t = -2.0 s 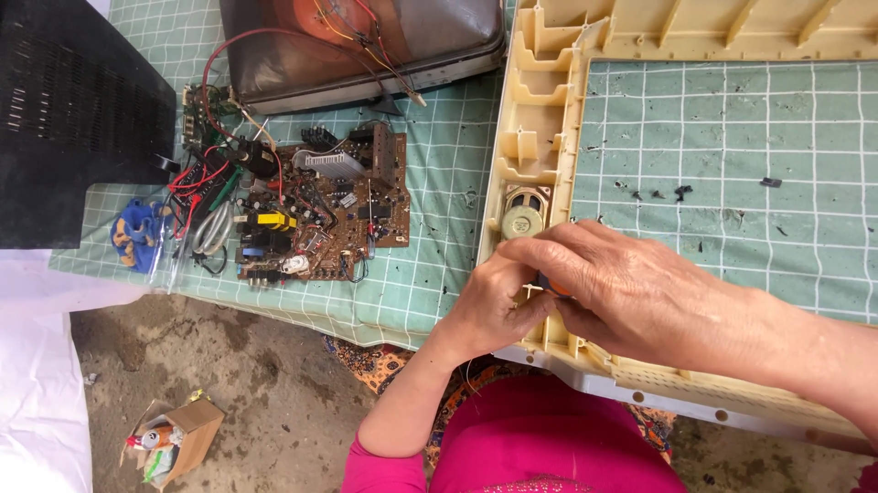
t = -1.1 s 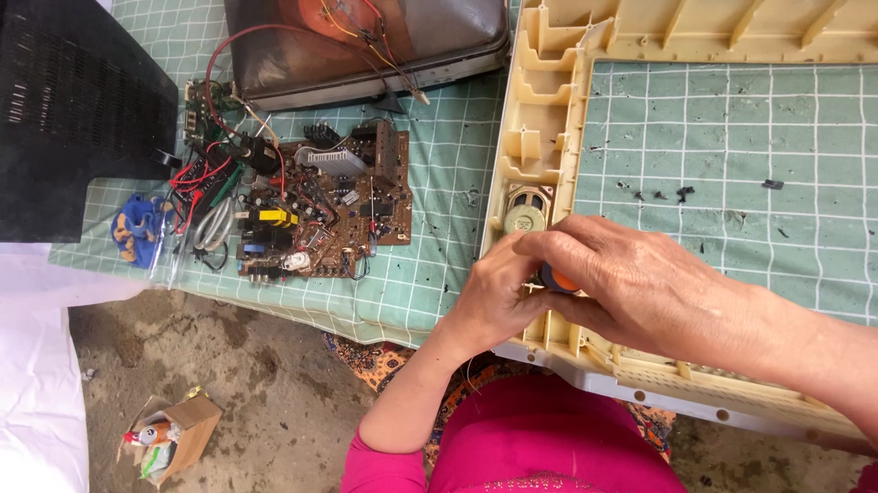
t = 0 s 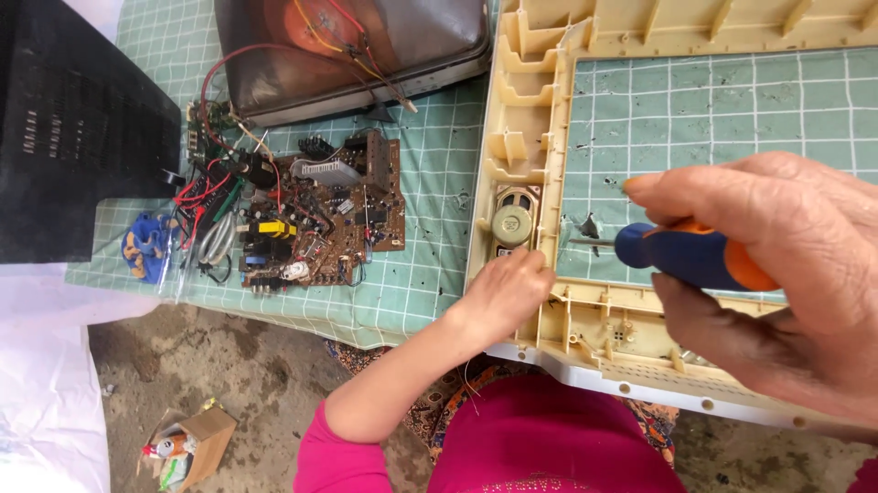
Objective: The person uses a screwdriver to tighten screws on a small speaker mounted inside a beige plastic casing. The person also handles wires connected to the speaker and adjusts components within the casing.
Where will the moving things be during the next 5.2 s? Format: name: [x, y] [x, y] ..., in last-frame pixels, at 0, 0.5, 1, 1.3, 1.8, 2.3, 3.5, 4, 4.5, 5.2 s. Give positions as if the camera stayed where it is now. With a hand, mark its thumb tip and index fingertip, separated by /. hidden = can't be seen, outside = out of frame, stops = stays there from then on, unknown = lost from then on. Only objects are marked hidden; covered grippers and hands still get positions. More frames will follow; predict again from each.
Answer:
blue and orange screwdriver: [672, 252] [719, 249] [718, 246] [714, 242] [710, 236] [762, 230] [577, 224] [476, 232] stops
left hand: [524, 282]/[537, 279] [510, 266]/[518, 273] [504, 268]/[514, 274] [502, 266]/[515, 273] [513, 263]/[521, 279] [583, 233]/[575, 248] [475, 260]/[472, 253] [472, 290]/[471, 274] [469, 288]/[466, 265] [470, 288]/[465, 265]
right hand: [669, 265]/[644, 178] [711, 260]/[679, 176] [707, 259]/[677, 175] [705, 255]/[672, 174] [701, 250]/[668, 168] [728, 244]/[709, 148] [581, 230]/[559, 191] [481, 238]/[443, 210] [479, 232]/[442, 210] [476, 241]/[443, 216]

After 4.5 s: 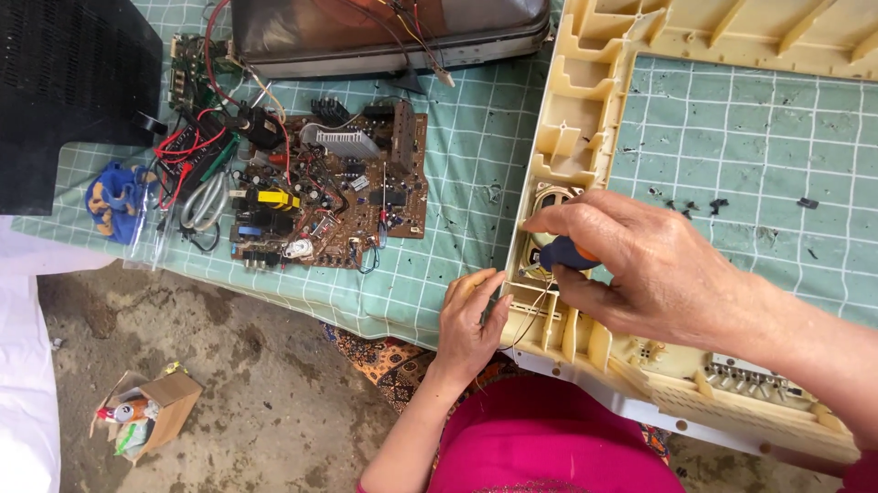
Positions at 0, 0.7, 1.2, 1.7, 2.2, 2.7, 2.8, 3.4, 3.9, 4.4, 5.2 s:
blue and orange screwdriver: [561, 253] [554, 258] [552, 260] [552, 275] [543, 264] [541, 271] [541, 273] [539, 282] [538, 287] [546, 290] [550, 287]
left hand: [507, 298]/[504, 272] [508, 299]/[502, 272] [509, 298]/[502, 272] [543, 288]/[534, 234] [539, 285]/[541, 242] [541, 293]/[541, 254] [543, 293]/[531, 255] [542, 296]/[538, 259] [558, 305]/[549, 248] [557, 292]/[535, 254] [556, 295]/[542, 257]
right hand: [567, 257]/[530, 229] [555, 265]/[524, 233] [549, 275]/[526, 234] [553, 286]/[540, 280] [511, 276]/[563, 246] [529, 293]/[520, 276] [530, 299]/[513, 275] [548, 285]/[497, 260] [537, 304]/[505, 262] [534, 307]/[520, 266] [539, 312]/[506, 270]

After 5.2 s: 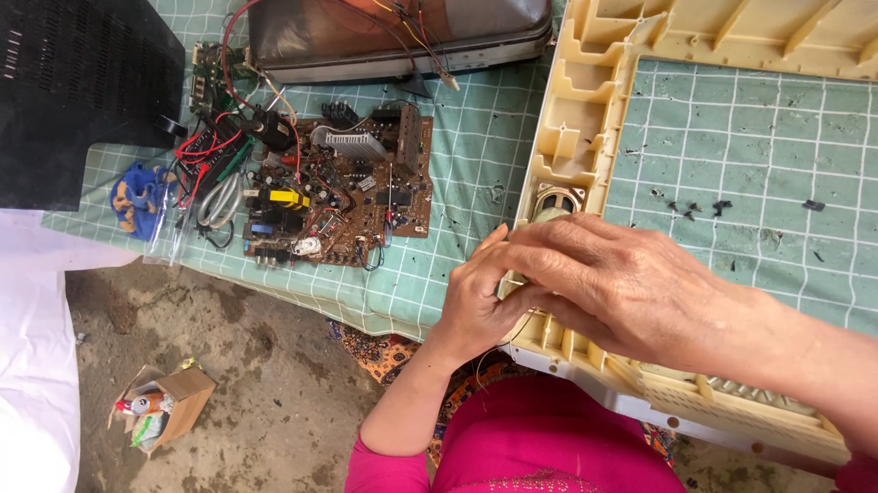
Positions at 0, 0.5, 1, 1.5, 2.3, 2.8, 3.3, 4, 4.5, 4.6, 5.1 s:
right hand: [527, 301]/[496, 260] [524, 309]/[512, 254] [524, 305]/[506, 249] [523, 301]/[509, 249] [529, 292]/[501, 252] [546, 291]/[498, 271] [559, 290]/[502, 248] [538, 295]/[516, 263] [535, 298]/[507, 258] [560, 295]/[505, 268] [540, 301]/[509, 258]

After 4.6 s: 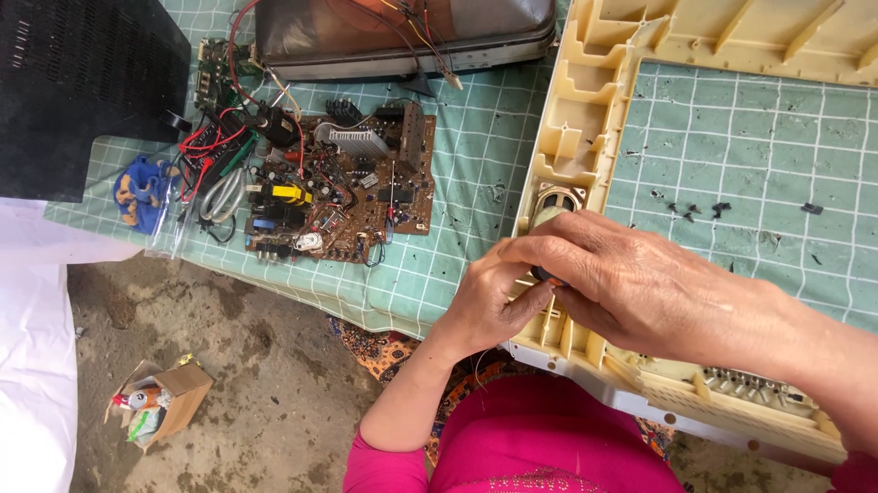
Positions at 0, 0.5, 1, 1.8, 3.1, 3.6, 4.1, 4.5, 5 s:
right hand: [561, 291]/[507, 262] [541, 296]/[511, 253] [563, 291]/[504, 247] [546, 291]/[512, 250] [541, 300]/[505, 263] [556, 311]/[507, 252] [542, 314]/[520, 268] [539, 318]/[524, 259] [531, 316]/[505, 268]

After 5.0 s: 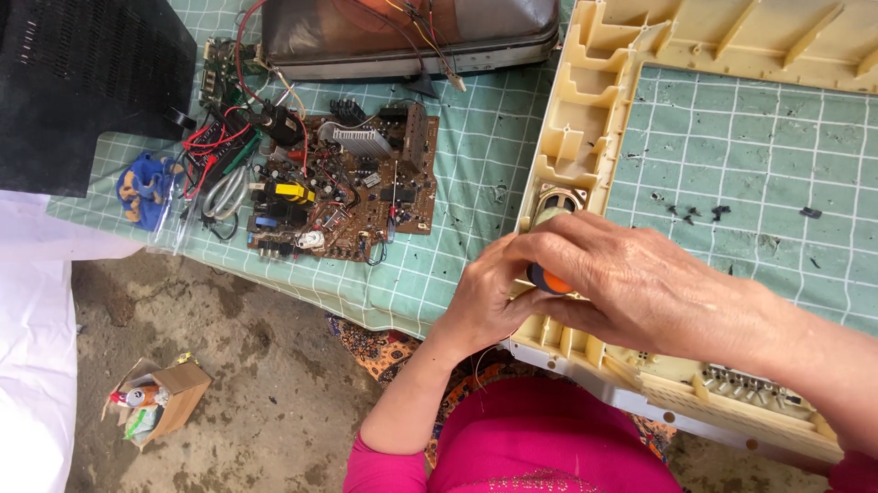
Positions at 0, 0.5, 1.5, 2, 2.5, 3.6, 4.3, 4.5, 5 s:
blue and orange screwdriver: [547, 278] [549, 274] [549, 274] [548, 273] [550, 273] [546, 277] [551, 273] [549, 270] [554, 262]
left hand: [552, 293]/[545, 260] [560, 298]/[548, 254] [551, 285]/[545, 246] [548, 287]/[547, 268] [556, 287]/[546, 263] [558, 296]/[543, 251] [552, 285]/[547, 263] [556, 288]/[546, 244] [551, 288]/[536, 238]
right hand: [535, 312]/[510, 264] [534, 309]/[514, 252] [559, 301]/[506, 251] [558, 295]/[508, 259] [547, 304]/[501, 249] [539, 308]/[514, 256] [539, 306]/[503, 246] [529, 306]/[504, 239] [545, 292]/[517, 226]

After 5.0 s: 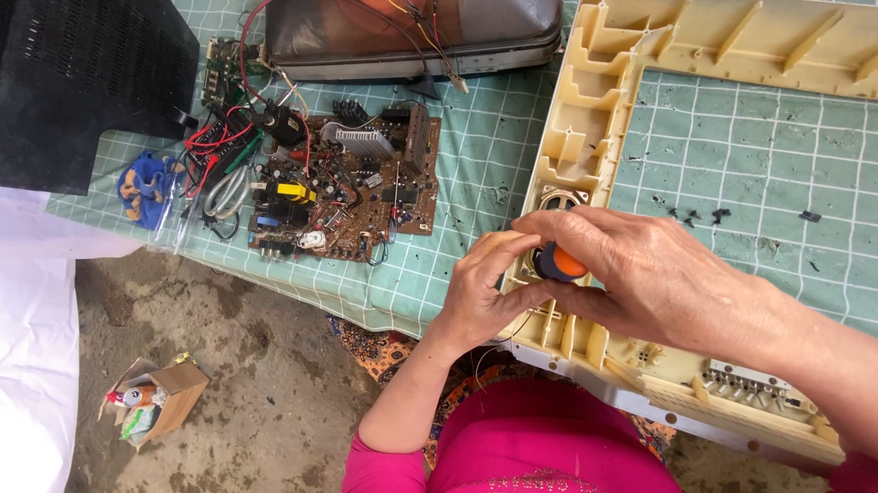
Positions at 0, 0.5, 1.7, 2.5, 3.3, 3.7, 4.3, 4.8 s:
blue and orange screwdriver: [558, 262] [553, 262] [552, 264] [549, 266] [547, 274] [549, 274] [545, 273] [541, 285]
left hand: [554, 288]/[539, 239] [546, 286]/[539, 245] [544, 282]/[538, 246] [542, 283]/[539, 250] [545, 288]/[539, 256] [546, 288]/[538, 257] [544, 286]/[536, 257] [543, 291]/[529, 259]
right hand: [548, 292]/[522, 226] [540, 286]/[518, 231] [534, 288]/[516, 234] [534, 295]/[513, 238] [538, 298]/[513, 249] [533, 297]/[513, 248] [533, 299]/[510, 247] [524, 306]/[507, 266]

